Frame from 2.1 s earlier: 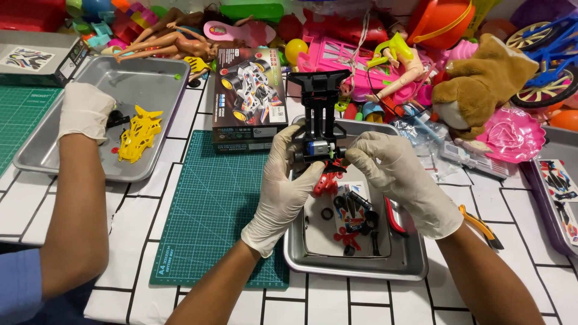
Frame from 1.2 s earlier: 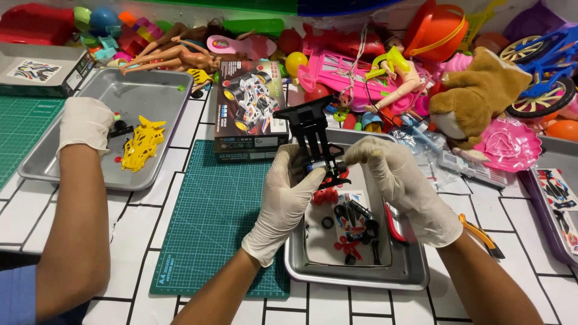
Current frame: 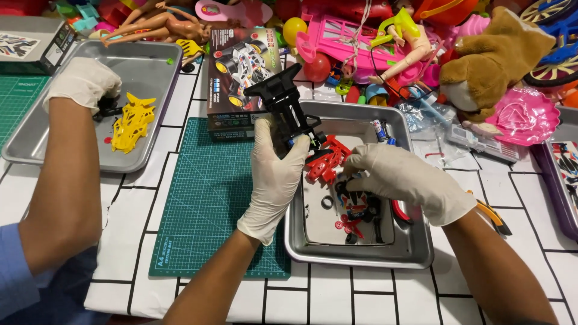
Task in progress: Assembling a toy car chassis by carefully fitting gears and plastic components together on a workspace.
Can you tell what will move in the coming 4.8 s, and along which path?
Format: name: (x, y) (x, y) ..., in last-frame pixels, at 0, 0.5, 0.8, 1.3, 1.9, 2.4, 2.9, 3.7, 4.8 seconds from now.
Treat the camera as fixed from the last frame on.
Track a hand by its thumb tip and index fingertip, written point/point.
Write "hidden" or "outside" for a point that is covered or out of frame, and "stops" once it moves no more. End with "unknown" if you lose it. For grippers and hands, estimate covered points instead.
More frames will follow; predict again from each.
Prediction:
black toy car chassis: (289, 110) (302, 117) (316, 133) (316, 135) (307, 139) (319, 145) (325, 162) (319, 157) (316, 162)
left hand: (306, 136)/(288, 121) (322, 144)/(306, 127) (325, 152)/(303, 123) (317, 147)/(301, 122) (306, 141)/(301, 128) (311, 144)/(308, 128) (316, 151)/(310, 133) (314, 150)/(311, 129) (305, 143)/(302, 135)
right hand: (349, 181)/(343, 172) (355, 178)/(352, 174) (375, 137)/(362, 132) (367, 157)/(356, 157) (349, 212)/(354, 202) (365, 193)/(356, 183) (333, 138)/(331, 128) (329, 132)/(321, 130) (330, 134)/(321, 134)

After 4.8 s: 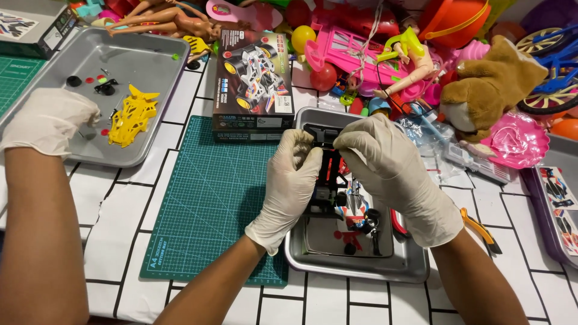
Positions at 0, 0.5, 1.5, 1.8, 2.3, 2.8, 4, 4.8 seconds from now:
right hand: (341, 145)/(334, 145) (334, 148)/(352, 131) (334, 152)/(338, 146) (336, 150)/(342, 144) (334, 153)/(337, 149) (337, 152)/(339, 145) (377, 231)/(378, 217) (357, 229)/(359, 219)

